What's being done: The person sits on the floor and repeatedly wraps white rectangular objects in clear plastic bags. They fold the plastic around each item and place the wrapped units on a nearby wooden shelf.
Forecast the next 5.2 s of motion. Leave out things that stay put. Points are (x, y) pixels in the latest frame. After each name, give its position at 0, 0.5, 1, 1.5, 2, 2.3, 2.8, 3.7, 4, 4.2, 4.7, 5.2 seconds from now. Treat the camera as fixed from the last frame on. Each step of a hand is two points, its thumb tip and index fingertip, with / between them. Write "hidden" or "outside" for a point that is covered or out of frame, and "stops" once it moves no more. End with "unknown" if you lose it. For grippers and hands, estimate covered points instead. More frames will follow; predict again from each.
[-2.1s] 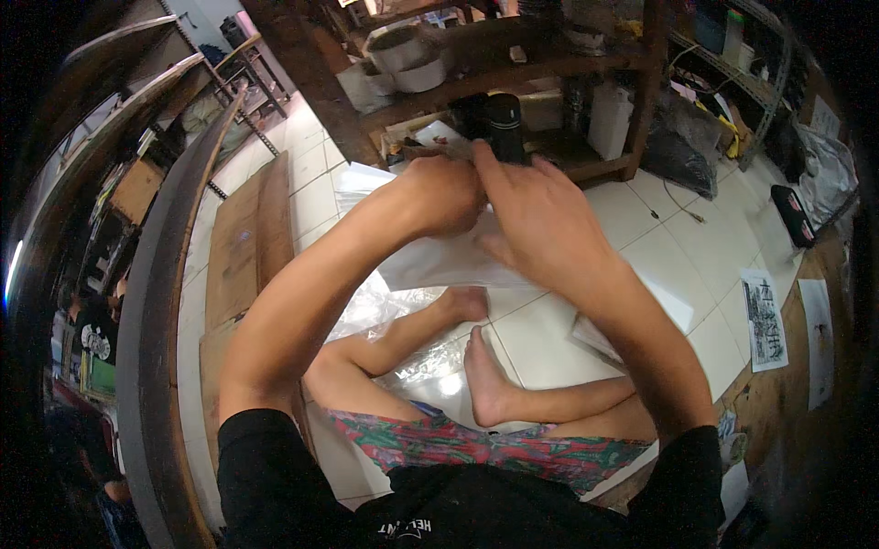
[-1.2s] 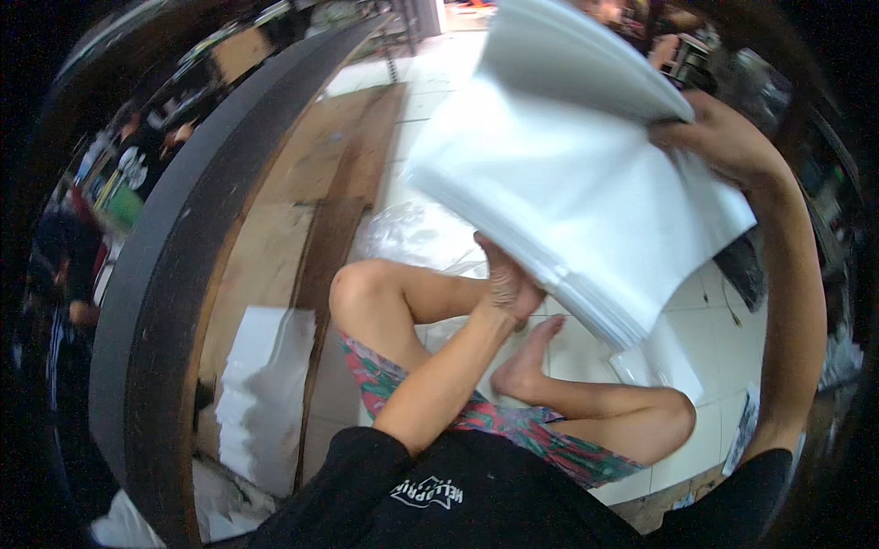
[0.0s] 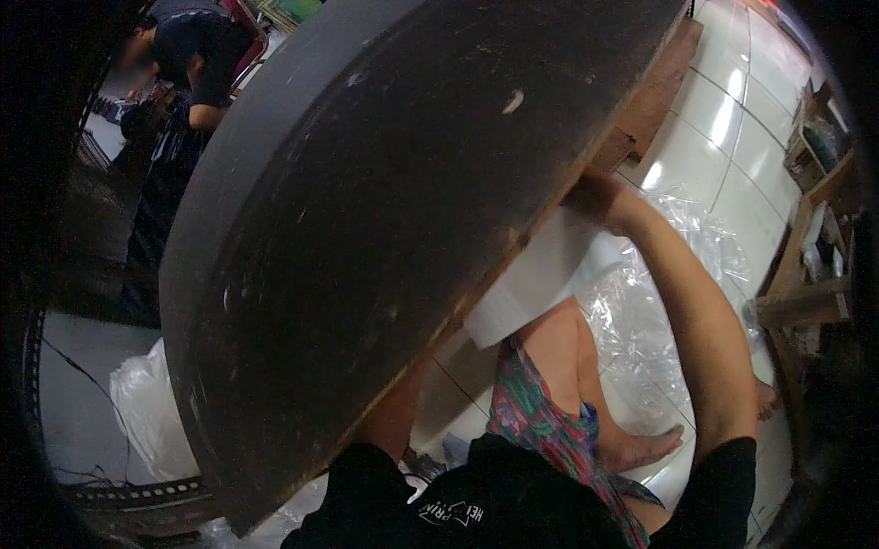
stack of white plastic bags: (543, 274) hidden hidden hidden (439, 274) (493, 260) stops
left hand: (446, 240)/(452, 237) (381, 285)/(374, 279) (390, 269)/(349, 265) (417, 277)/(387, 258) (384, 276)/(388, 261) (408, 223)/(407, 207) (669, 257)/(672, 243) (687, 354)/(694, 339) (678, 358)/(686, 345) (673, 363)/(682, 352) (670, 378)/(679, 368) (662, 397)/(671, 389)
right hand: (549, 201)/(558, 188) (456, 233)/(461, 224) (454, 224)/(455, 227) (455, 230)/(460, 219) (510, 242)/(520, 216) (674, 355)/(689, 334) (646, 538)/(684, 533) (648, 525)/(686, 525) (653, 528)/(689, 521) (655, 532)/(687, 511) (659, 531)/(688, 510) (666, 532)/(700, 520)

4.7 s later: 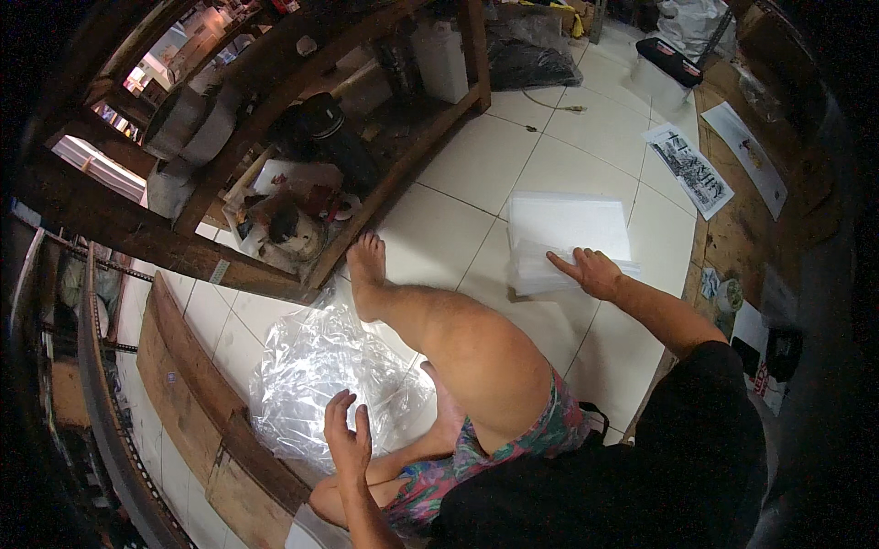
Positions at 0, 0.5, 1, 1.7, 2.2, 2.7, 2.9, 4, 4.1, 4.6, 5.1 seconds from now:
stack of white plastic bags: (569, 240) (567, 232) (573, 202) (500, 286) (555, 279) (554, 284) (562, 277) (536, 248) (556, 259) (553, 283) (549, 235)
left hand: (361, 408)/(354, 397) (380, 409)/(373, 400) (369, 359)/(367, 343) (469, 299)/(470, 283) (528, 298)/(517, 293) (531, 296)/(520, 301) (526, 294)/(525, 294) (450, 287)/(491, 262) (469, 274)/(510, 263) (530, 299)/(515, 290) (518, 279)/(510, 275)
right hand: (583, 273)/(550, 253) (582, 264)/(558, 229) (609, 205)/(583, 128) (549, 270)/(552, 211) (584, 276)/(592, 255) (576, 286)/(574, 274) (588, 278)/(585, 255) (605, 239)/(590, 218) (600, 254)/(593, 238) (582, 274)/(583, 271) (581, 269)/(588, 248)

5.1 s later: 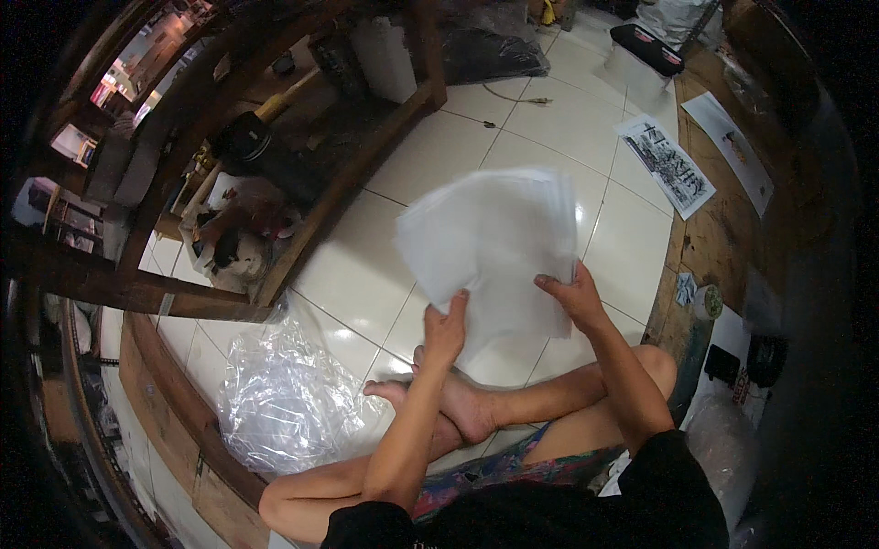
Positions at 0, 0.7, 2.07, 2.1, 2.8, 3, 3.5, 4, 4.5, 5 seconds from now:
stack of white plastic bags: (494, 250) (515, 265) (482, 305) (483, 305) (486, 306) (485, 300) (489, 290) (490, 291) (482, 267) (482, 251)
single white plastic bag: hidden hidden (567, 256) (578, 256) (481, 265) (480, 301) hidden hidden hidden hidden
left hand: (466, 295)/(460, 288) (461, 316)/(446, 292) (461, 307)/(458, 308) (460, 307)/(456, 308) (424, 273)/(458, 273) (415, 274)/(451, 276) (458, 294)/(456, 297) (460, 294)/(455, 300) (451, 285)/(446, 281) (452, 283)/(441, 268)
right hand: (536, 281)/(546, 256) (526, 306)/(531, 281) (599, 238)/(597, 241) (612, 230)/(610, 233) (531, 235)/(537, 227) (515, 263)/(521, 253) (519, 273)/(553, 236) (510, 278)/(535, 253) (515, 277)/(527, 251) (497, 290)/(528, 248)

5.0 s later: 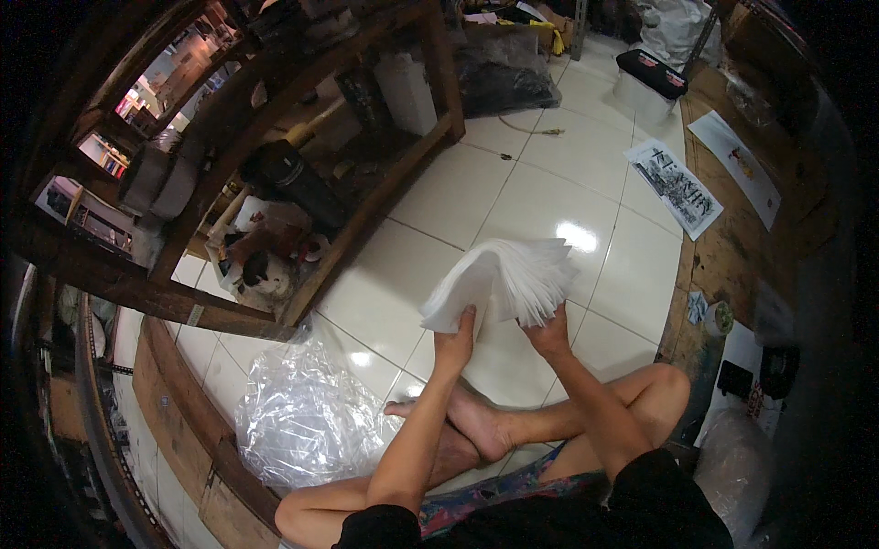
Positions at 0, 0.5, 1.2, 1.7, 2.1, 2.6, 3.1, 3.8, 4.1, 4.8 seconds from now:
stack of white plastic bags: (501, 279) (510, 277) (517, 273) (511, 270) (463, 287) (382, 327) (267, 334) (249, 436) (253, 515) hidden
left hand: (474, 308)/(463, 294) (475, 314)/(469, 305) (474, 302)/(468, 297) (460, 303)/(455, 300) (417, 282)/(421, 271) (343, 285)/(351, 271) (219, 450)/(179, 436) (264, 488)/(269, 459) outside/(269, 536) outside
right hand: (515, 315)/(545, 275) (520, 314)/(541, 284) (529, 318)/(538, 299) (521, 316)/(533, 292) (532, 320)/(570, 267) (407, 278)/(407, 256) (272, 266)/(269, 236) (219, 389)/(233, 361) (214, 491)/(221, 463) outside/(303, 541)

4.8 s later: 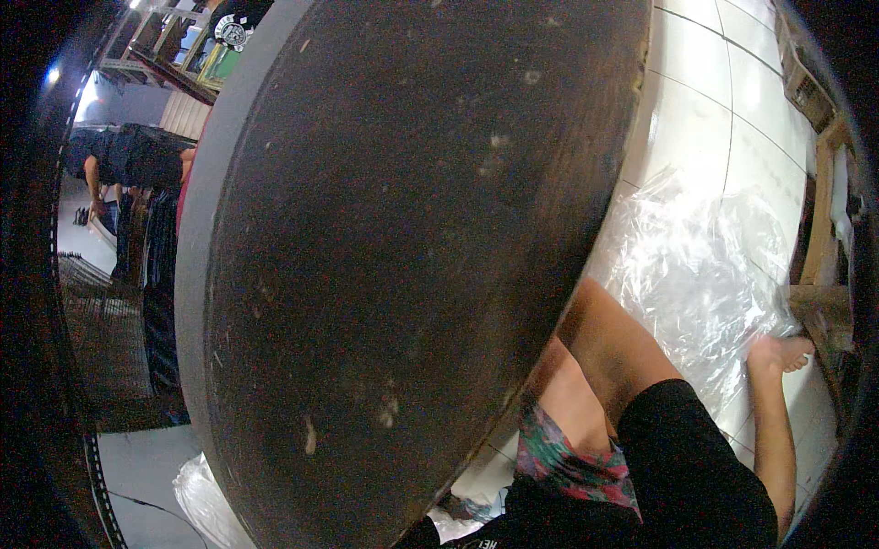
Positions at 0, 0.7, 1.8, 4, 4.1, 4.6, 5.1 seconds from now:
stack of white plastic bags: hidden hidden hidden hidden hidden (753, 528) (729, 477)
clear plastic wrapper: hidden hidden hidden hidden hidden (755, 525) (730, 473)
left hand: (395, 301)/(401, 303) (432, 307)/(414, 288) (528, 233)/(508, 198) unknown
right hand: (455, 250)/(462, 240) (463, 272)/(451, 249) (723, 448)/(746, 427) unknown

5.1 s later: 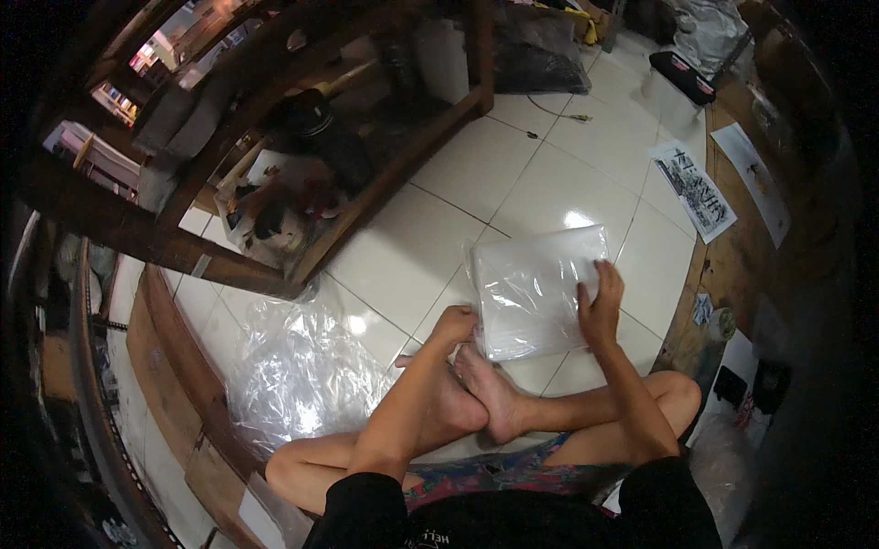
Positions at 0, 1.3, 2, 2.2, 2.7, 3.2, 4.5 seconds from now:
stack of white plastic bags: (540, 292) (565, 277) (562, 280) (539, 290) (540, 296) (512, 283) (527, 289)
clear plastic wrapper: (534, 292) (548, 274) (557, 281) (540, 291) (550, 289) (663, 255) (658, 253)
left hand: (479, 315)/(482, 320) (478, 308)/(474, 314) (498, 296)/(469, 298) (497, 295)/(474, 292) (492, 294)/(480, 285) (466, 291)/(445, 279) (489, 274)/(463, 240)
right hand: (582, 283)/(595, 262) (546, 284)/(547, 285) (518, 313)/(515, 309) (589, 254)/(591, 248) (615, 260)/(615, 264) (732, 242)/(738, 244) (522, 300)/(561, 297)

